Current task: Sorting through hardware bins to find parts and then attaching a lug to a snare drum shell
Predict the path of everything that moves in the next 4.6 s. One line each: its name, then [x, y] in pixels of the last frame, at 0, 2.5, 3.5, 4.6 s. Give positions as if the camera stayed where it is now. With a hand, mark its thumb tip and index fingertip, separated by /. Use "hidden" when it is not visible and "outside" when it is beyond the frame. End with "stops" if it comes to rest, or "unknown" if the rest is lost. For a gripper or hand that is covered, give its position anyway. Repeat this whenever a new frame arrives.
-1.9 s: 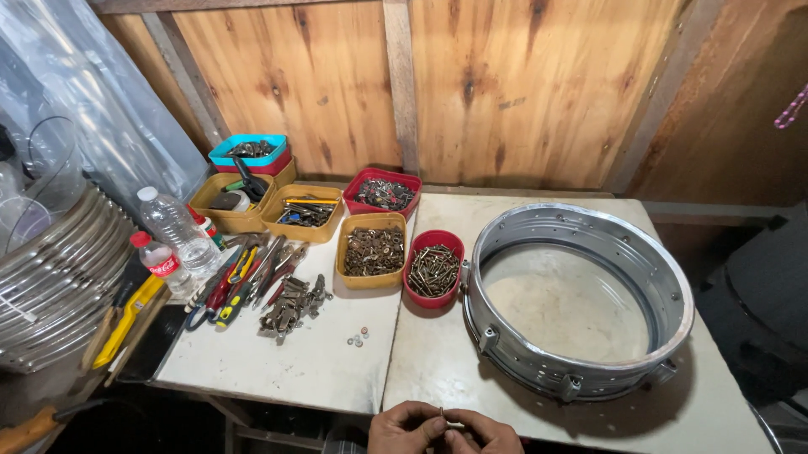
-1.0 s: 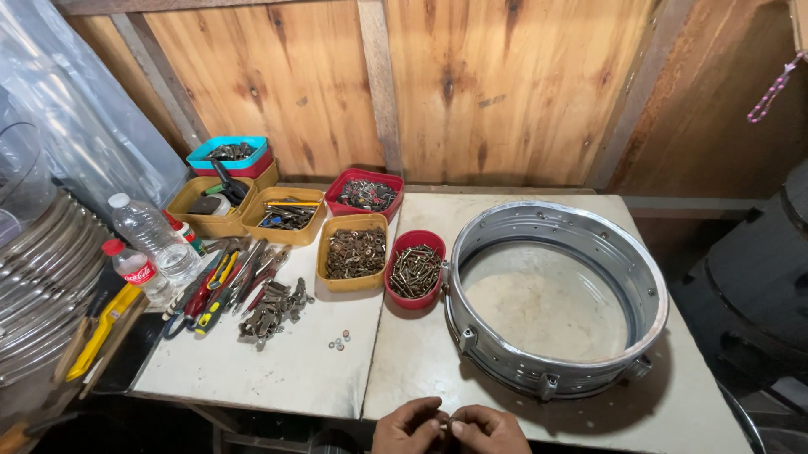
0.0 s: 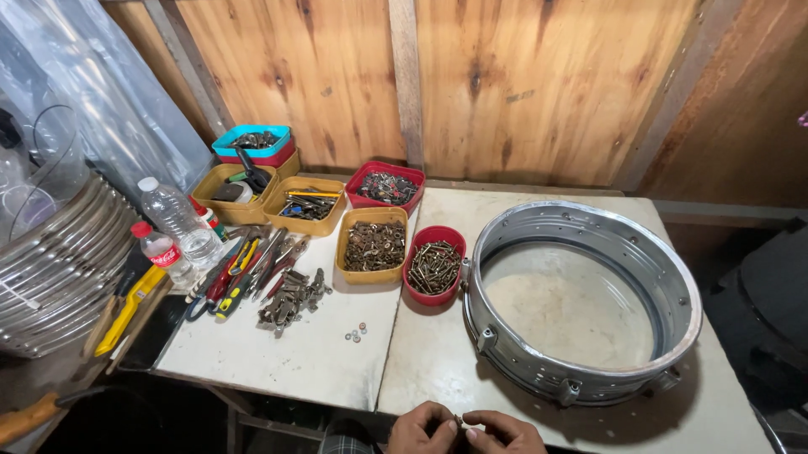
small metal screw: [458, 422] [470, 441] [461, 413] [453, 390]
left hand: [452, 423]/[452, 427] [461, 435]/[462, 443] [451, 407]/[458, 418] [440, 387]/[445, 382]
right hand: [468, 432]/[462, 420] [470, 450]/[463, 437] [464, 420]/[464, 415] [459, 394]/[458, 390]

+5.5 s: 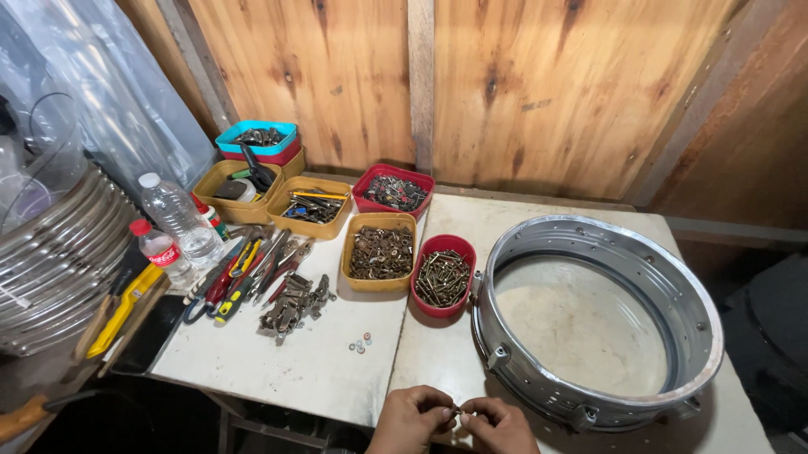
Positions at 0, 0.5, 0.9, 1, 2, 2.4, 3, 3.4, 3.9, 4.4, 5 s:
metal snare strainer lug with lever: [317, 296] [317, 296] [317, 296] [317, 296] [317, 296] [317, 296] [317, 296] [317, 296] [317, 296] [320, 294] [405, 366]
small metal screw: [458, 410] [466, 401] [482, 406] [483, 407] [471, 411] [475, 408] [472, 405] [470, 406] [469, 413] hidden hidden
left hand: [450, 409]/[453, 404] [439, 399]/[449, 394] [459, 408]/[457, 402] [458, 408]/[455, 399] [464, 405]/[464, 396] [468, 407]/[473, 396] [472, 407]/[471, 394] [469, 408]/[469, 395] [446, 387]/[439, 361] [304, 307]/[315, 308] [393, 387]/[390, 377]
right hand: [461, 416]/[462, 412] [470, 403]/[475, 410] [484, 406]/[494, 414] [484, 405]/[496, 417] [474, 411]/[469, 414] [477, 408]/[472, 416] [476, 407]/[464, 415] [475, 404]/[471, 422] [473, 413]/[465, 414] [459, 416]/[456, 418] [464, 428]/[461, 426]

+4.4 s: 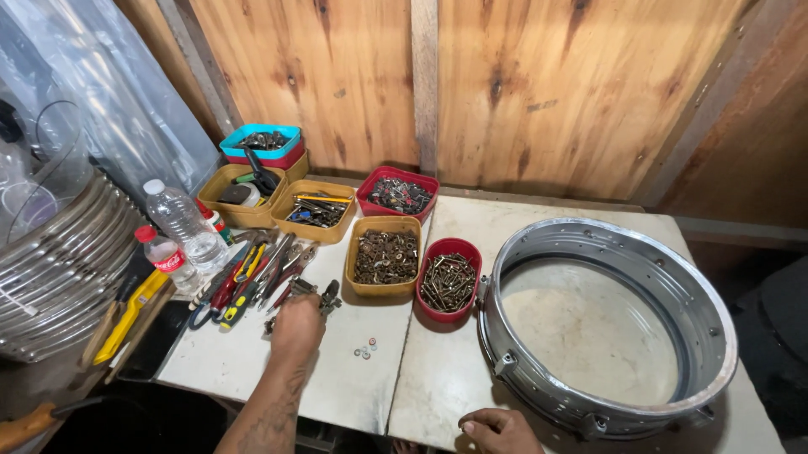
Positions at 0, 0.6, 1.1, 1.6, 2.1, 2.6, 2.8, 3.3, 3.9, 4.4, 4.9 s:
metal snare strainer lug with lever: [324, 300] [410, 374] [465, 405] [494, 426] [510, 415] [516, 418] [521, 422] [524, 422] [524, 422] [499, 423] [523, 439]
small metal screw: hidden hidden hidden hidden [578, 351] hidden hidden hidden hidden [546, 331] [533, 427]
left hand: [308, 314]/[319, 314] [398, 394]/[395, 384] [462, 429]/[451, 408] [504, 446]/[488, 415] [529, 427]/[510, 404] [533, 428]/[514, 407] [537, 429]/[518, 409] [543, 427]/[523, 408] [538, 434]/[526, 406] [489, 431]/[495, 417] [532, 448]/[535, 447]
right hand: [465, 424]/[462, 426] [470, 436]/[468, 434] outside [654, 409]/[648, 398] [585, 352]/[581, 354] [548, 367]/[546, 371] [546, 368]/[544, 376] [545, 374]/[539, 380] [543, 370]/[539, 375] [550, 338]/[549, 335] [533, 432]/[533, 418]

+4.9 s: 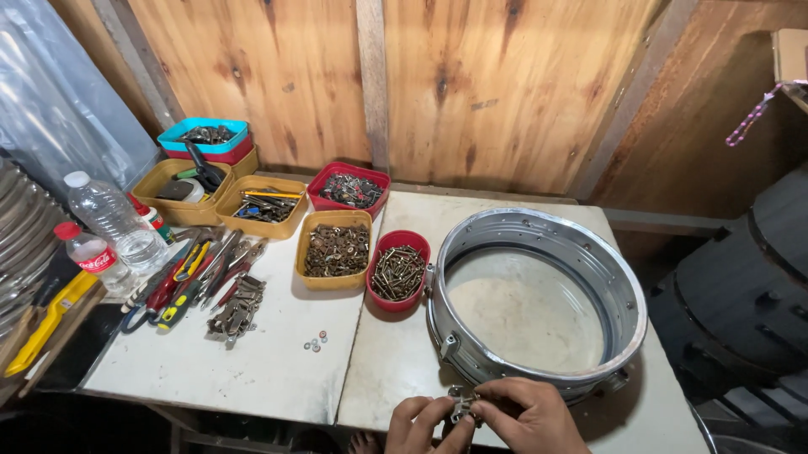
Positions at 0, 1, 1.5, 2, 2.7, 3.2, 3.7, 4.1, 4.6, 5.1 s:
metal snare strainer lug with lever: [460, 407] [420, 393] [416, 388] stops
small metal screw: [473, 401] [479, 405] [459, 423] [441, 415] [417, 403] [383, 355] [383, 354] [412, 371] [449, 392] [488, 414]
dark metal washer: hidden hidden [458, 424] hidden hidden hidden hidden hidden [379, 362] [379, 362]
left hand: [469, 416]/[470, 414] [410, 406]/[413, 381] [461, 437]/[462, 412] [448, 451]/[448, 434] [419, 410]/[423, 390] [385, 360]/[393, 347] [383, 363]/[392, 349] [383, 356]/[394, 344] [370, 362]/[377, 345] [377, 385]/[361, 377]
right hand: [474, 406]/[474, 392] [484, 410]/[480, 405] [467, 419]/[453, 421] [450, 439]/[444, 447] [421, 397]/[425, 416] [389, 352]/[399, 367] [389, 352]/[401, 367] [394, 341]/[406, 356] [408, 344]/[418, 348] [497, 415]/[501, 421]

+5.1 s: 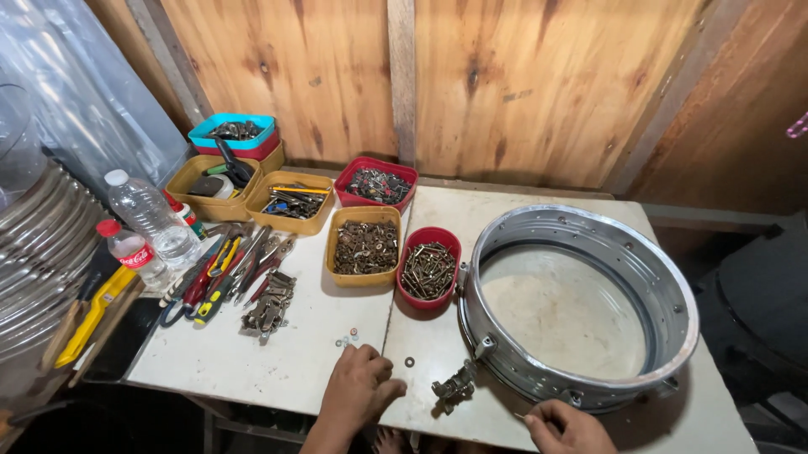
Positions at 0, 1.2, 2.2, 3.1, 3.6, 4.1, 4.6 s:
metal snare strainer lug with lever: [453, 387] [453, 387] [500, 427] [496, 438] [501, 447] stops
small metal screw: [520, 417] [493, 410] [519, 413] [526, 419] [509, 443] [503, 440] [502, 427]
left hand: [406, 385]/[389, 376] [448, 396]/[419, 352] [490, 436]/[487, 433] [491, 452]/[491, 437] outside outside outside/[509, 447]
right hand: [530, 419]/[534, 424] [500, 416]/[504, 420] [526, 420]/[527, 421] [535, 425]/[535, 430] [515, 445]/[521, 443] [507, 446]/[514, 441] [505, 438]/[513, 441]

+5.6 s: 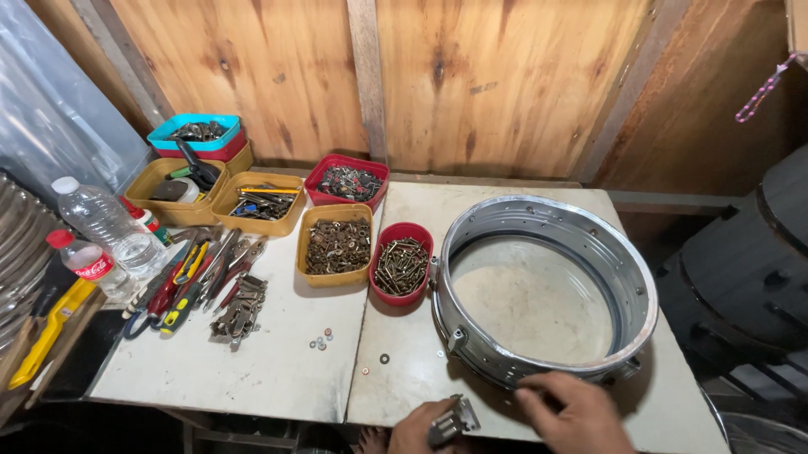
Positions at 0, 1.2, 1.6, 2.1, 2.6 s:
metal snare drum shell: [545, 293] [572, 331] stops
metal snare strainer lug with lever: [453, 420] [416, 334] [440, 363] [438, 366] [449, 372]
left hand: [450, 432]/[457, 399] [430, 336]/[426, 334] [456, 376]/[456, 368] [458, 379]/[455, 368] [469, 384]/[462, 359]
right hand: [521, 395]/[521, 383] [516, 377]/[542, 365] [544, 328]/[523, 326] [509, 332]/[494, 322] [497, 333]/[485, 325]

